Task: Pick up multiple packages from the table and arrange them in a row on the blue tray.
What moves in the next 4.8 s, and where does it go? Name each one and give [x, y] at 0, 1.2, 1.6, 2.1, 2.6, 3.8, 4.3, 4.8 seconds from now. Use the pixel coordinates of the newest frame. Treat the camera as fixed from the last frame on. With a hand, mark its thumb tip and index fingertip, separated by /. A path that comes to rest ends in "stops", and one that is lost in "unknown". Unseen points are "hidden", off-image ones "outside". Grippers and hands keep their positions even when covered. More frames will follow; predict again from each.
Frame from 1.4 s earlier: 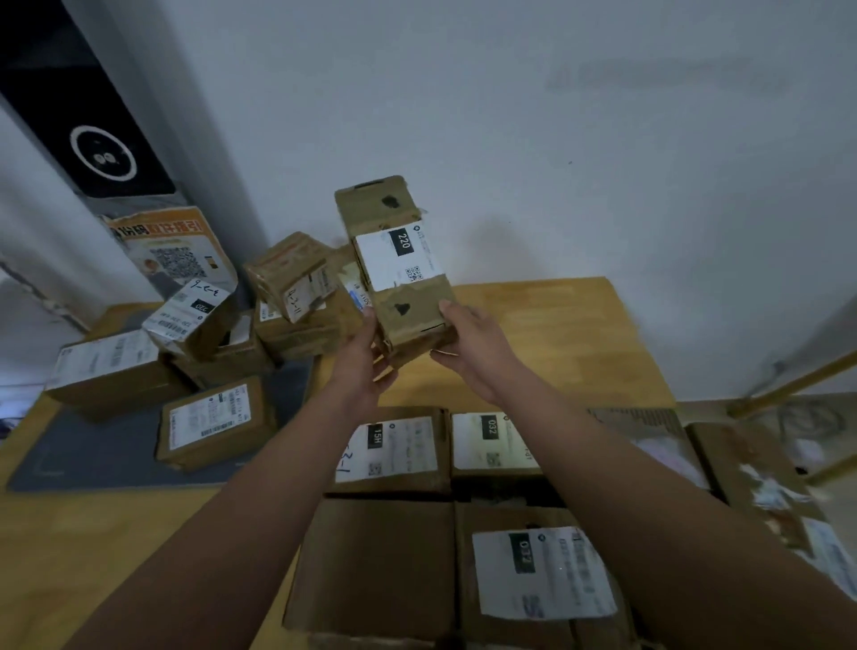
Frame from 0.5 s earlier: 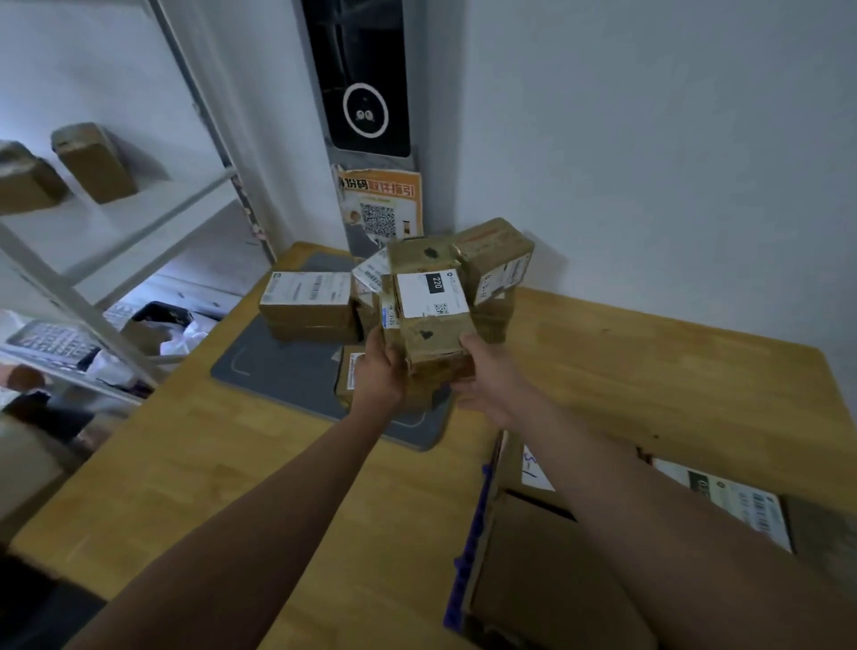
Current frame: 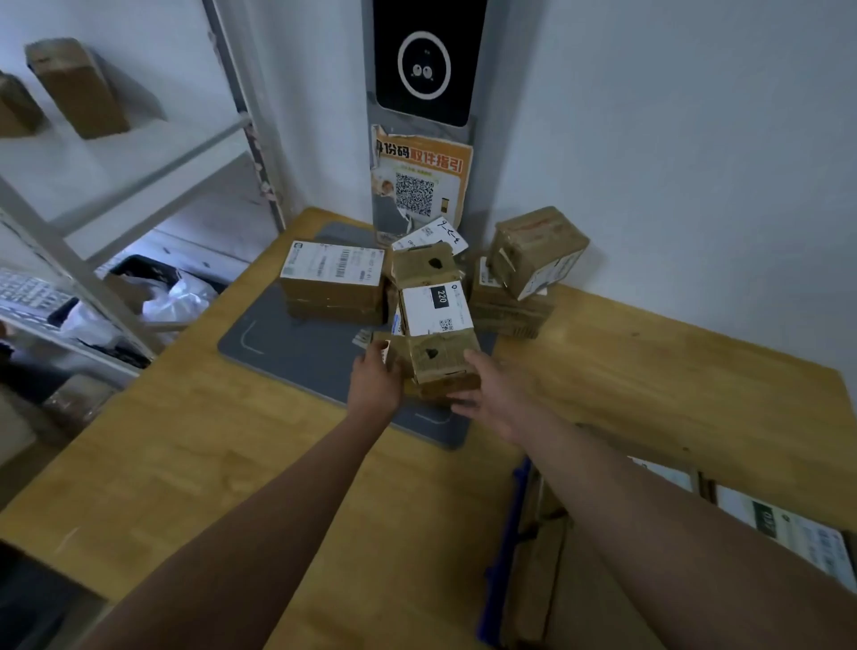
long cardboard box with 220 label: [435, 319] outside outside outside outside outside stops
narrow taped box with yellowish 501E label: [396, 328] [424, 332] stops
left hand: [396, 355]/[388, 343] outside outside outside outside outside outside/[800, 572] [624, 484]/[604, 421]
right hand: [461, 350]/[456, 357] outside outside outside outside outside outside [705, 519]/[726, 456]

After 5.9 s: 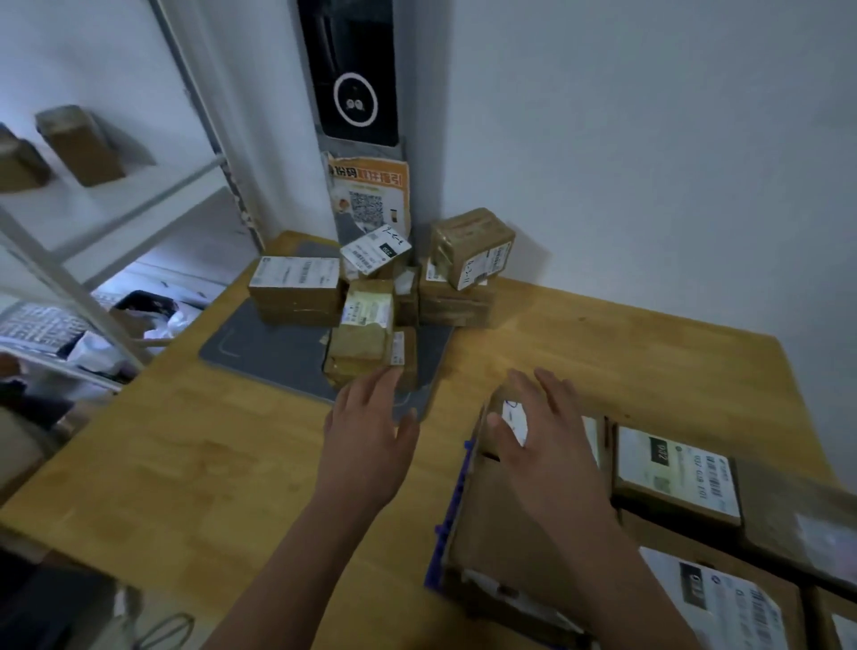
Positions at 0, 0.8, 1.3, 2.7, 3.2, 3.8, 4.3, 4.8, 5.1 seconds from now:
large brown box with wide white label: [297, 288] [297, 288] [297, 288] [277, 283] [252, 252] [342, 262] [527, 354] [568, 407] [569, 409]
left hand: [410, 404]/[396, 361] [248, 347]/[246, 317] [227, 327]/[228, 300] [255, 284]/[242, 267] [206, 254]/[185, 233] [261, 254]/[259, 235] [441, 333]/[441, 308] [494, 391]/[491, 365] [495, 394]/[491, 369]
right hand: [492, 410]/[508, 364] [273, 341]/[300, 309] [264, 320]/[283, 290] [286, 285]/[298, 265] [271, 262]/[289, 232] [388, 259]/[404, 231] [625, 365]/[635, 339] [671, 431]/[668, 411] [673, 437]/[686, 423]

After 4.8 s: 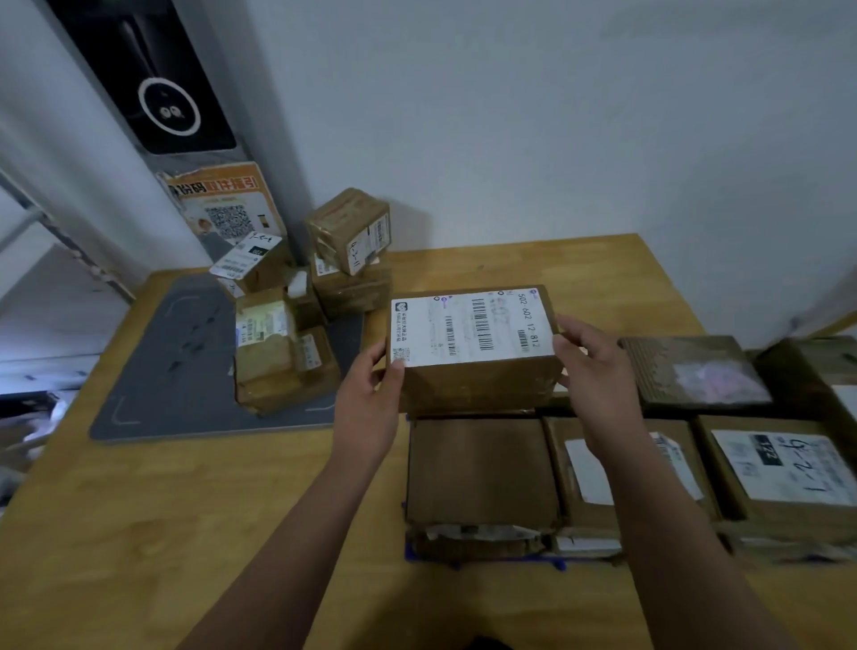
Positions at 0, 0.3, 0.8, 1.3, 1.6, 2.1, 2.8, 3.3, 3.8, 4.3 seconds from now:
flat brown box with white shipping label: [295, 371] [295, 371] [295, 371] [295, 371] [295, 371] [295, 371] [295, 371] [295, 371] [298, 375] [294, 389]
left hand: [398, 354]/[391, 332] [400, 357]/[392, 336] [416, 360]/[398, 341] [409, 354]/[395, 338] [416, 352]/[395, 330] [344, 359]/[328, 328] [190, 395]/[184, 375] [213, 387]/[207, 380] [258, 397]/[246, 373] [223, 387]/[215, 395]
right hand: [554, 333]/[542, 315] [558, 337]/[559, 320] [551, 338]/[562, 316] [551, 336]/[552, 320] [546, 343]/[549, 320] [483, 343]/[505, 293] [249, 363]/[257, 316] [289, 351]/[315, 347] [296, 381]/[306, 363] [275, 394]/[316, 374]

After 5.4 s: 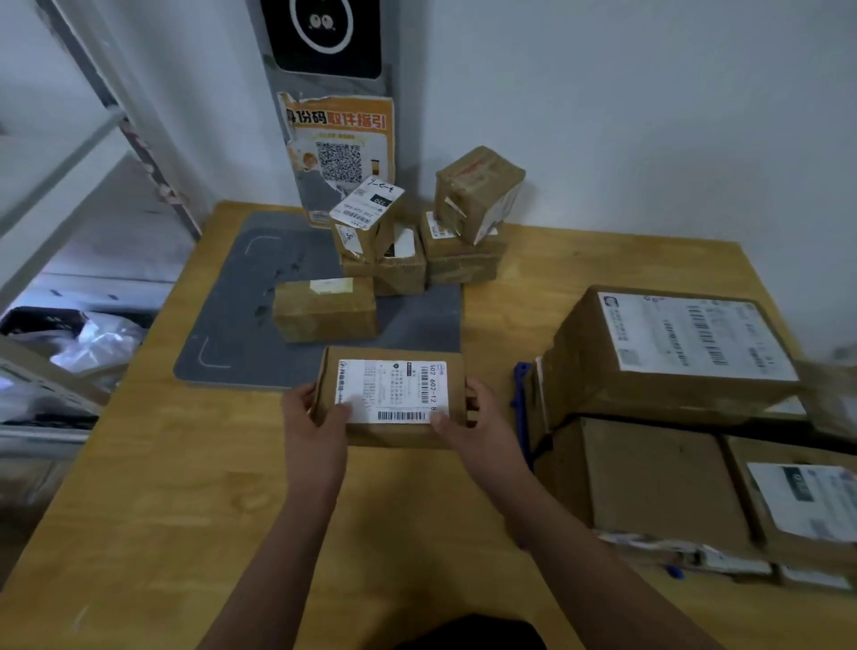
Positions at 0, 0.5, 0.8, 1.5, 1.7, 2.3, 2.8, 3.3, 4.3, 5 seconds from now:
flat brown box with white shipping label: [391, 395] [486, 423] [574, 435] [605, 431] [599, 430] [590, 426] [586, 419] [697, 500] stops
left hand: [342, 402]/[322, 383] [481, 459]/[468, 442] [595, 487]/[580, 460] [671, 490]/[643, 448] [670, 489]/[638, 448] [717, 516]/[621, 439] [743, 525]/[629, 438] [614, 478]/[570, 424] [420, 382]/[416, 374] [292, 350]/[293, 322]
right hand: [433, 411]/[455, 377] [627, 460]/[624, 412] [769, 493]/[760, 440] [811, 486]/[802, 443] [811, 487]/[796, 439] [826, 512]/[821, 442] [826, 529]/[831, 450] [852, 532]/outside [501, 418]/[487, 391] [348, 352]/[348, 308]

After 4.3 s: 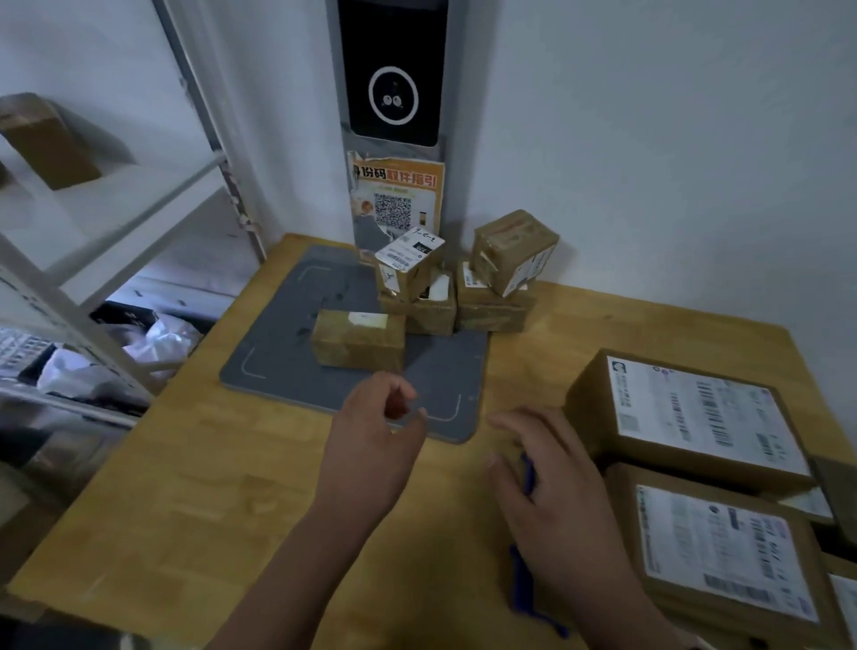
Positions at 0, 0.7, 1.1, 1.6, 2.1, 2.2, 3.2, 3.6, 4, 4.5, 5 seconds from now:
narrow taped box with yellowish 501E label: [359, 339] [359, 339] [359, 339] [360, 335] [368, 349] [369, 345] [560, 310] outside outside outside [837, 461]
left hand: [421, 411]/[418, 402] [321, 369]/[326, 344] [323, 352]/[326, 329] [332, 330]/[309, 308] [336, 350]/[322, 321] [334, 356]/[317, 321] [495, 307]/[464, 266] outside/[824, 342] outside outside outside/[846, 509]
right hand: [485, 453]/[475, 426] [367, 377]/[374, 338] [369, 350]/[382, 318] [377, 344]/[393, 310] [384, 349]/[406, 338] [397, 339]/[405, 342] [644, 323]/[674, 292] outside outside outside [843, 390]/[822, 384]

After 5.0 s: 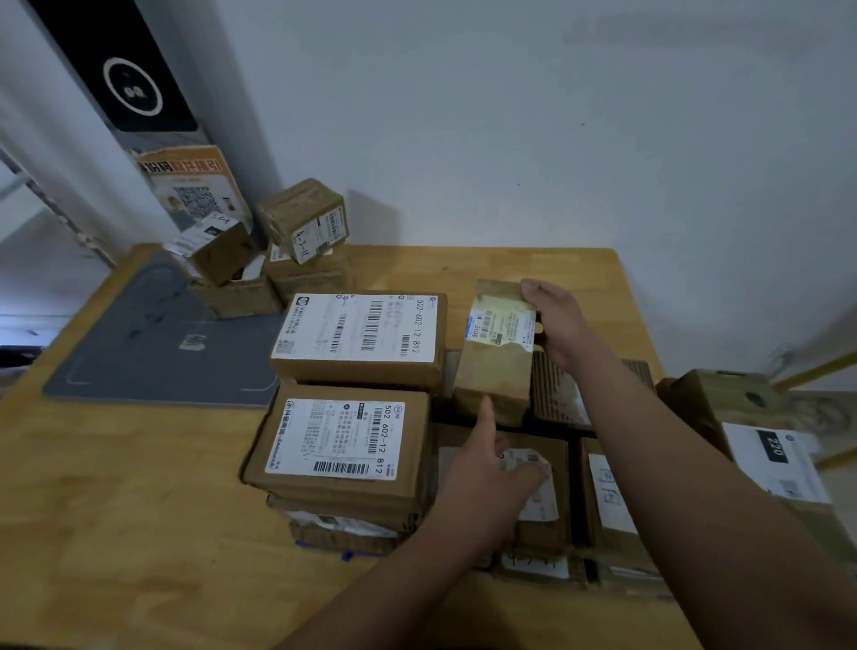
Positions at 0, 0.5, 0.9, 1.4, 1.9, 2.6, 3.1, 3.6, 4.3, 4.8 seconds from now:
narrow taped box with yellowish 501E label: [497, 348] [490, 346] [481, 350] [507, 348] [538, 346] [523, 352] [519, 360] [522, 360] [522, 360] hidden
left hand: [541, 455]/[482, 386] [537, 441]/[476, 379] [539, 445]/[472, 384] [542, 445]/[482, 384] [527, 416]/[463, 349] [549, 444]/[513, 357] [554, 448]/[514, 362] [532, 420]/[522, 358] [297, 338]/[296, 303] [67, 321]/[64, 290]
right hand: [523, 286]/[515, 285] [505, 286]/[502, 280] [494, 288]/[485, 292] [542, 302]/[544, 306] [583, 353]/[588, 331] [562, 350]/[578, 341] [566, 356]/[576, 343] [567, 347]/[602, 313] [327, 330]/[329, 298] [89, 325]/[94, 272]

